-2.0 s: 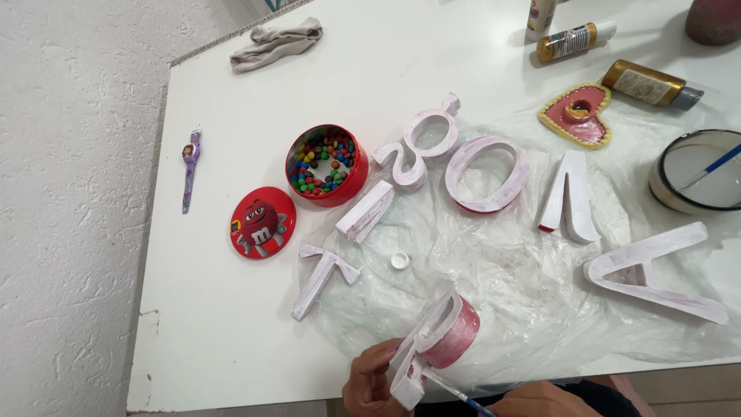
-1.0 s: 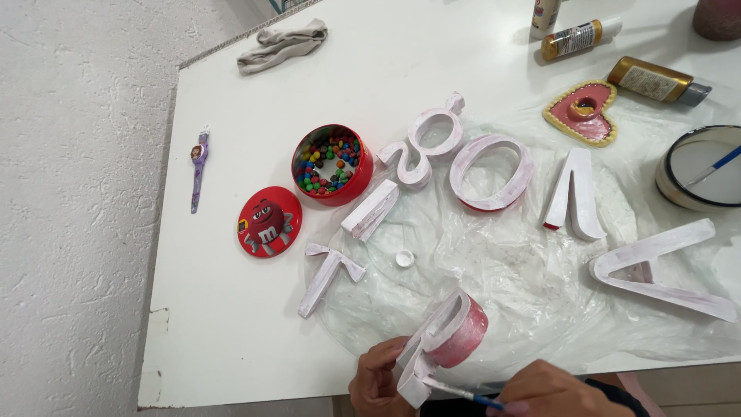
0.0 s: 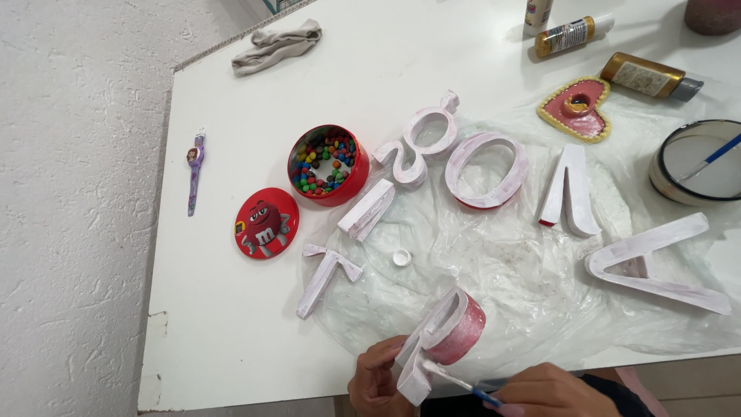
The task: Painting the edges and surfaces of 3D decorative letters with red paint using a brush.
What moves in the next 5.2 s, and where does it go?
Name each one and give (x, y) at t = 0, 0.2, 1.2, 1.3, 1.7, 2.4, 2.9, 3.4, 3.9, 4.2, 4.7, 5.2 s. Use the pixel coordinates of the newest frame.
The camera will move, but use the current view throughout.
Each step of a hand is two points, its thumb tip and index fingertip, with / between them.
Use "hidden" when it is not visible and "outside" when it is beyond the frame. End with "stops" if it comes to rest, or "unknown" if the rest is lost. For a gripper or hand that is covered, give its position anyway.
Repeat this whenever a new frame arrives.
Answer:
paint-stained blue paintbrush: (486, 397) (471, 396) (471, 400) (467, 397) (467, 414) (578, 385) (539, 376) (551, 377) (553, 376) (561, 397) (627, 364) (428, 241)
left hand: (430, 374)/(398, 350) (423, 374)/(397, 349) (430, 363)/(400, 346) (428, 369)/(397, 347) (416, 367)/(397, 348) (417, 365)/(398, 348) (416, 365)/(398, 348) (420, 356)/(398, 347) (418, 363)/(398, 349) (416, 366)/(397, 349) (410, 352)/(396, 347) (394, 362)/(384, 357)
right hand: (502, 410)/(509, 410) outside/(481, 403) (518, 408)/(479, 412) (507, 412)/(481, 410) outside/(481, 409) (575, 374)/(538, 374) (539, 364)/(502, 372) (557, 364)/(520, 374) (552, 365)/(514, 367) (548, 386)/(510, 377) (610, 369)/(585, 358) (416, 249)/(413, 249)

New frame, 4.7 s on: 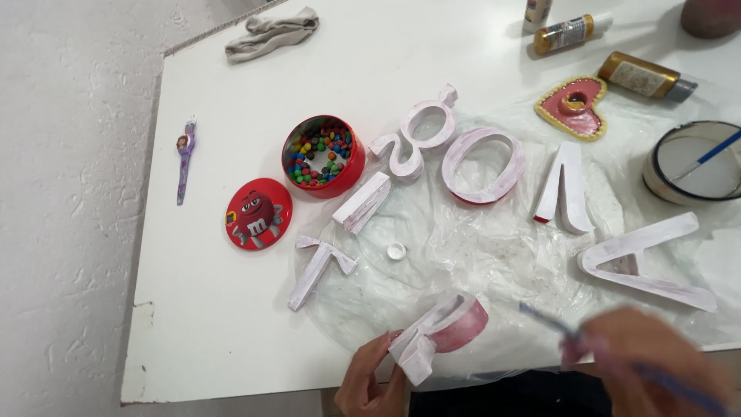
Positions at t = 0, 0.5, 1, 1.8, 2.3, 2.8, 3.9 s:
paint-stained blue paintbrush: (625, 359) (428, 233) (428, 216) (544, 384) (526, 392) (494, 385) (547, 385)
left hand: (406, 346)/(393, 340) (390, 355)/(381, 350) (392, 351)/(385, 348) (406, 344)/(395, 333) (412, 347)/(406, 338) (412, 359)/(402, 339) (412, 358)/(402, 337)
right hand: (608, 364)/(584, 352) (415, 241)/(412, 242) (412, 227)/(414, 227) (549, 404)/(532, 392) (543, 415)/(528, 397) (502, 407)/(502, 391) (547, 391)/(518, 374)

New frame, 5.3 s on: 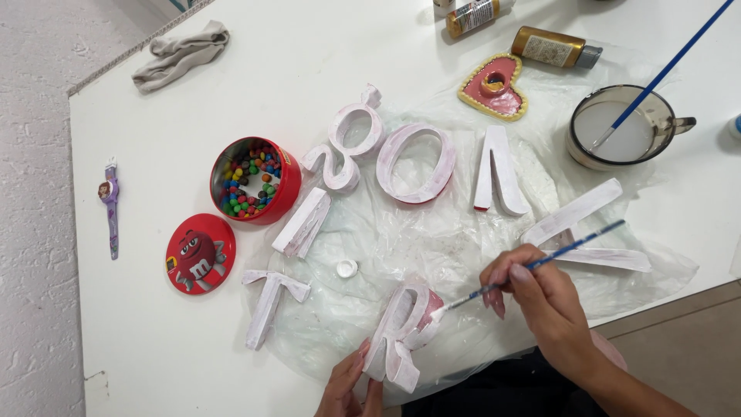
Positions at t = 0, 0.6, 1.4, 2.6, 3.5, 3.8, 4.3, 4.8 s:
paint-stained blue paintbrush: (530, 265) (530, 307) (502, 355) (531, 365) (532, 242) (527, 235) (497, 237) (514, 232)
right hand: (514, 267)/(496, 284) (511, 305)/(503, 309) (493, 352)/(481, 341) (509, 354)/(488, 337) (515, 248)/(493, 263) (508, 243)/(485, 259) (475, 252)/(458, 271) (489, 245)/(467, 261)

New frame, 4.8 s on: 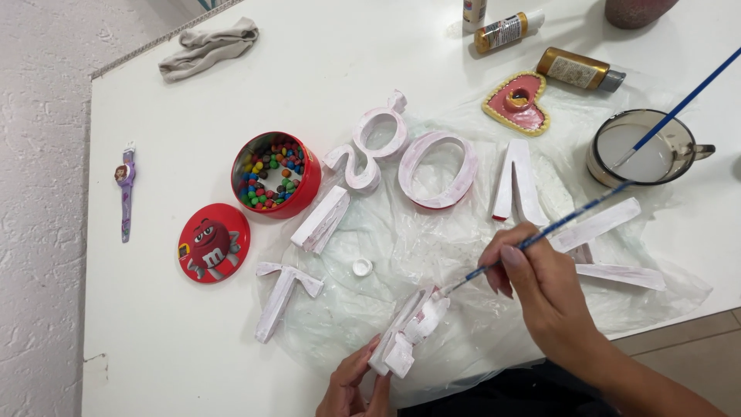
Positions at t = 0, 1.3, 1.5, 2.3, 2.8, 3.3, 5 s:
paint-stained blue paintbrush: (535, 237) (521, 375) (506, 388) (486, 387) (473, 388) (464, 389) hidden
right hand: (510, 249)/(486, 264) (463, 360)/(449, 359) (462, 374)/(455, 379) (472, 393)/(457, 376) (453, 394)/(445, 375) (467, 406)/(456, 386) (468, 375)/(463, 368)

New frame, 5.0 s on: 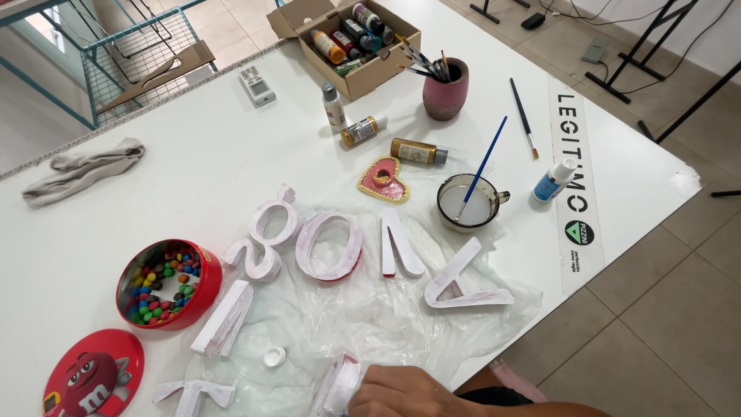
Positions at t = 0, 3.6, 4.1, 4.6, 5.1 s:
paint-stained blue paintbrush: hidden (476, 337) (492, 336) outside outside
right hand: outside (454, 333)/(432, 331) (463, 340)/(455, 336) outside outside

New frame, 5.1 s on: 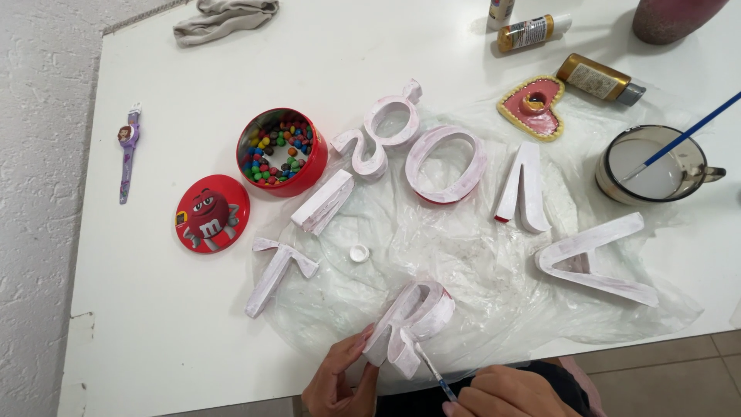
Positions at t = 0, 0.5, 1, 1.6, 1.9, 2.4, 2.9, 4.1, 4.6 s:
paint-stained blue paintbrush: (448, 392) (459, 392) (455, 385) (477, 384) (480, 380) (468, 375) (461, 385) (600, 341) (599, 335)
right hand: (457, 404)/(447, 399) (466, 405)/(475, 407) (463, 395)/(460, 388) (528, 379)/(493, 383) (484, 401)/(479, 388) (483, 397)/(471, 381) (472, 401)/(474, 392) (556, 331)/(526, 325) (550, 324)/(521, 321)

